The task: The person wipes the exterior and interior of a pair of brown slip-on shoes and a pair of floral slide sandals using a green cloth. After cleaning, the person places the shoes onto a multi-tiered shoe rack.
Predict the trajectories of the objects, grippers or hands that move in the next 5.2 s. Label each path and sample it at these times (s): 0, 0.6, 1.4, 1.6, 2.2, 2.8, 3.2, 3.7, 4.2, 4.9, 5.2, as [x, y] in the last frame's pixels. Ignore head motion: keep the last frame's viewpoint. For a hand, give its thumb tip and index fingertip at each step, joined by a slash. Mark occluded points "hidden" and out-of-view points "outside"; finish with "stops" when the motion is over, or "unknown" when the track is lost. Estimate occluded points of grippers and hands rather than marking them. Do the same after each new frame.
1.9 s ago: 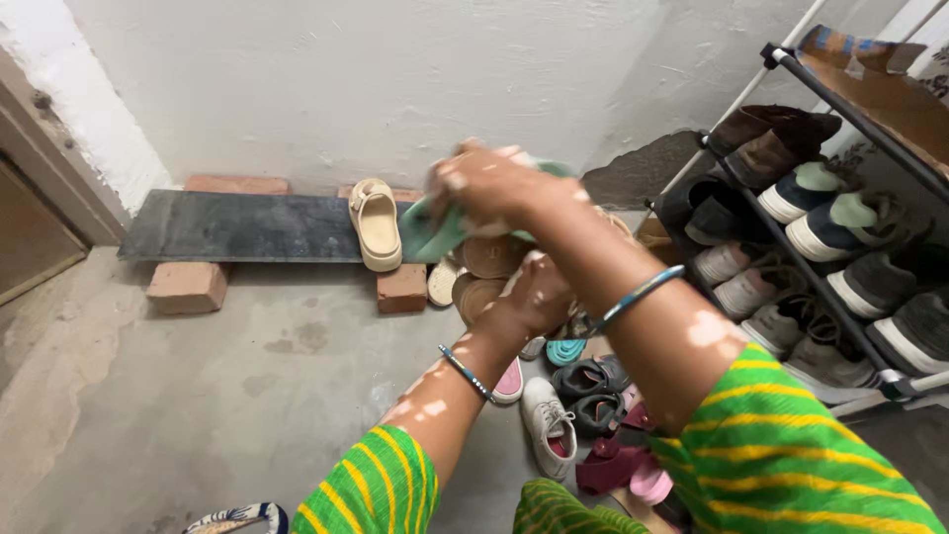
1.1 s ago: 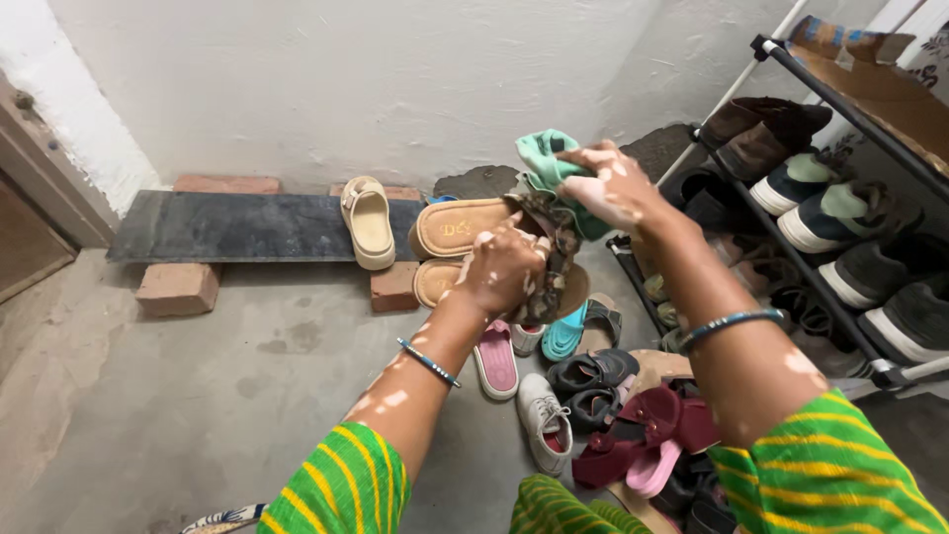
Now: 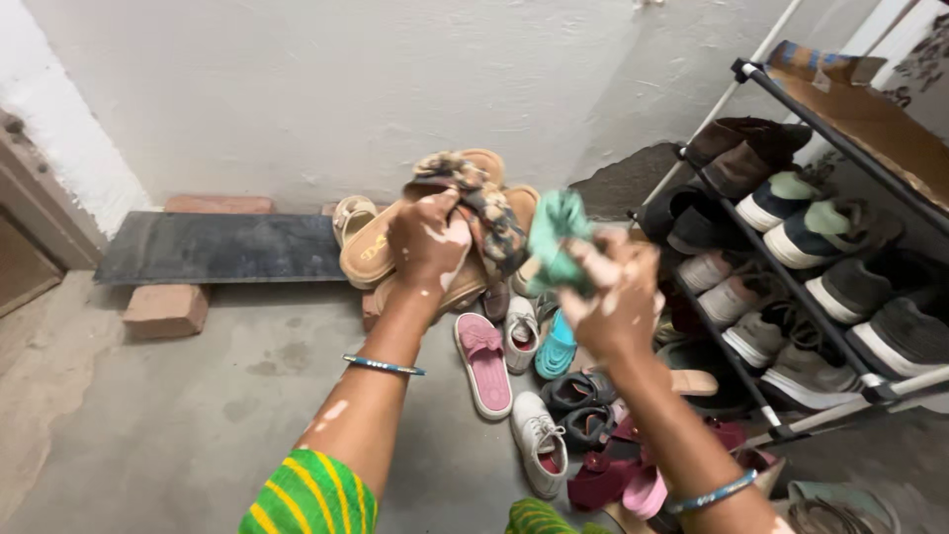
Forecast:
tan slide sandal with floral strap: [415, 215] [439, 218] [455, 235] [434, 229] [446, 206] [428, 225] [402, 278] [363, 352] [366, 369] [372, 375] [372, 375]
tan slide sandal with floral strap: [467, 260] [464, 276] [488, 292] [482, 267] [513, 220] [489, 237] [452, 306] [406, 361] [407, 378] stops
green cloth: [559, 242] [563, 228] [560, 189] [571, 197] [486, 378] [515, 340] [506, 325] [452, 340] [464, 363] [465, 376] [465, 376]
left hand: [456, 210]/[458, 193] [487, 235]/[496, 220] [502, 256]/[512, 240] [476, 219]/[476, 210] [458, 202]/[453, 196] [456, 218]/[449, 205] [442, 270]/[436, 272] [394, 334]/[383, 334] [393, 361]/[382, 352] [373, 397]/[346, 393] [363, 395]/[355, 401]
right hand: [563, 292]/[557, 249] [571, 257]/[544, 244] [587, 233]/[560, 189] [580, 252]/[568, 204] [487, 372]/[499, 339] [531, 330]/[518, 322] [507, 312]/[511, 298] [455, 365]/[455, 331] [433, 391]/[434, 361] [385, 406]/[414, 397] [377, 407]/[409, 409]

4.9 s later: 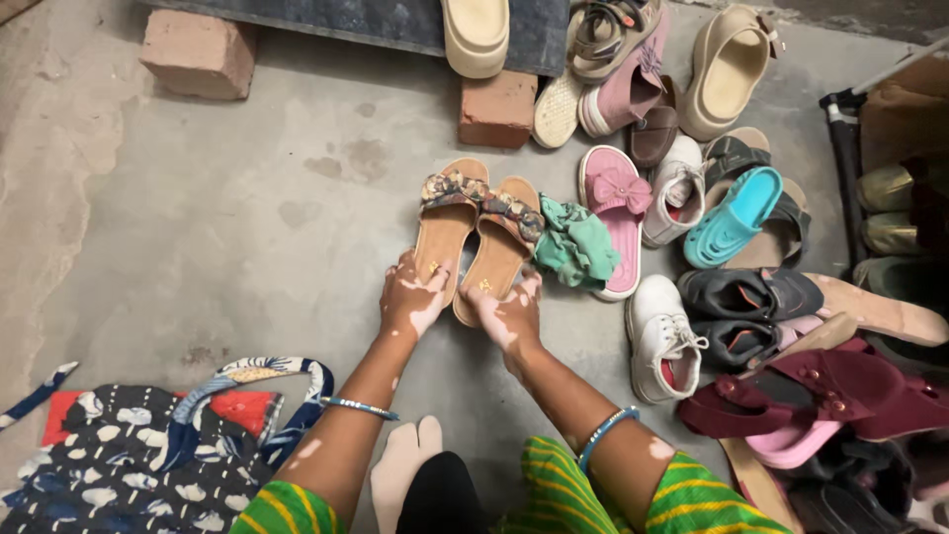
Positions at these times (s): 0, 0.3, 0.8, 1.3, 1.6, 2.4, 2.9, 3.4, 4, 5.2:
tan slide sandal with floral strap: [446, 233] [448, 235] [438, 239] [461, 233] [563, 183] hidden hidden hidden hidden hidden
tan slide sandal with floral strap: [500, 249] [499, 251] [497, 248] [522, 244] [655, 200] hidden hidden hidden hidden hidden
left hand: [446, 265]/[409, 249] [434, 264]/[421, 263] [453, 285]/[435, 272] [457, 278]/[447, 256] [532, 271]/[512, 218] unknown
right hand: [463, 288]/[502, 277] [455, 291]/[494, 294] [466, 290]/[487, 284] [513, 278]/[507, 271] [612, 275]/[622, 237] unknown

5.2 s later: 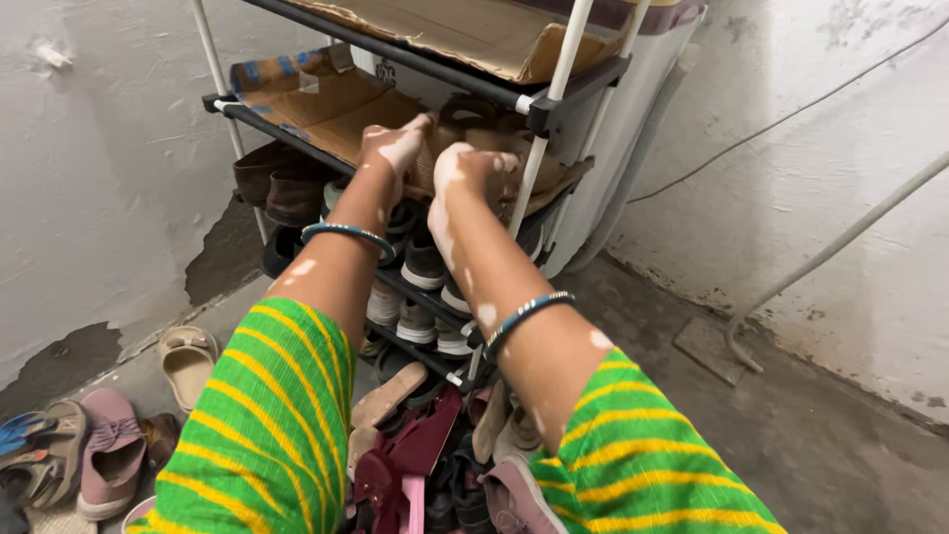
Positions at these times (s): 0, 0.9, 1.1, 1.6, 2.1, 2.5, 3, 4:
tan slide sandal with floral strap: [430, 148] [429, 119] [431, 116] [436, 116] [449, 139] [449, 139] [449, 139] hidden
tan slide sandal with floral strap: [486, 145] [488, 129] [488, 127] [491, 129] [509, 151] [509, 151] [509, 151] hidden
left hand: [432, 113]/[415, 143] [432, 159]/[400, 110] [442, 151]/[403, 111] [442, 175]/[406, 106] [384, 221]/[362, 167] [300, 327]/[285, 269] [297, 449]/[295, 402] [375, 481]/[340, 433]
right hand: [459, 138]/[502, 152] [460, 187]/[442, 127] [455, 195]/[442, 139] [465, 206]/[447, 149] [452, 231]/[448, 173] [372, 314]/[368, 264] [310, 429]/[313, 398] [388, 447]/[377, 418]

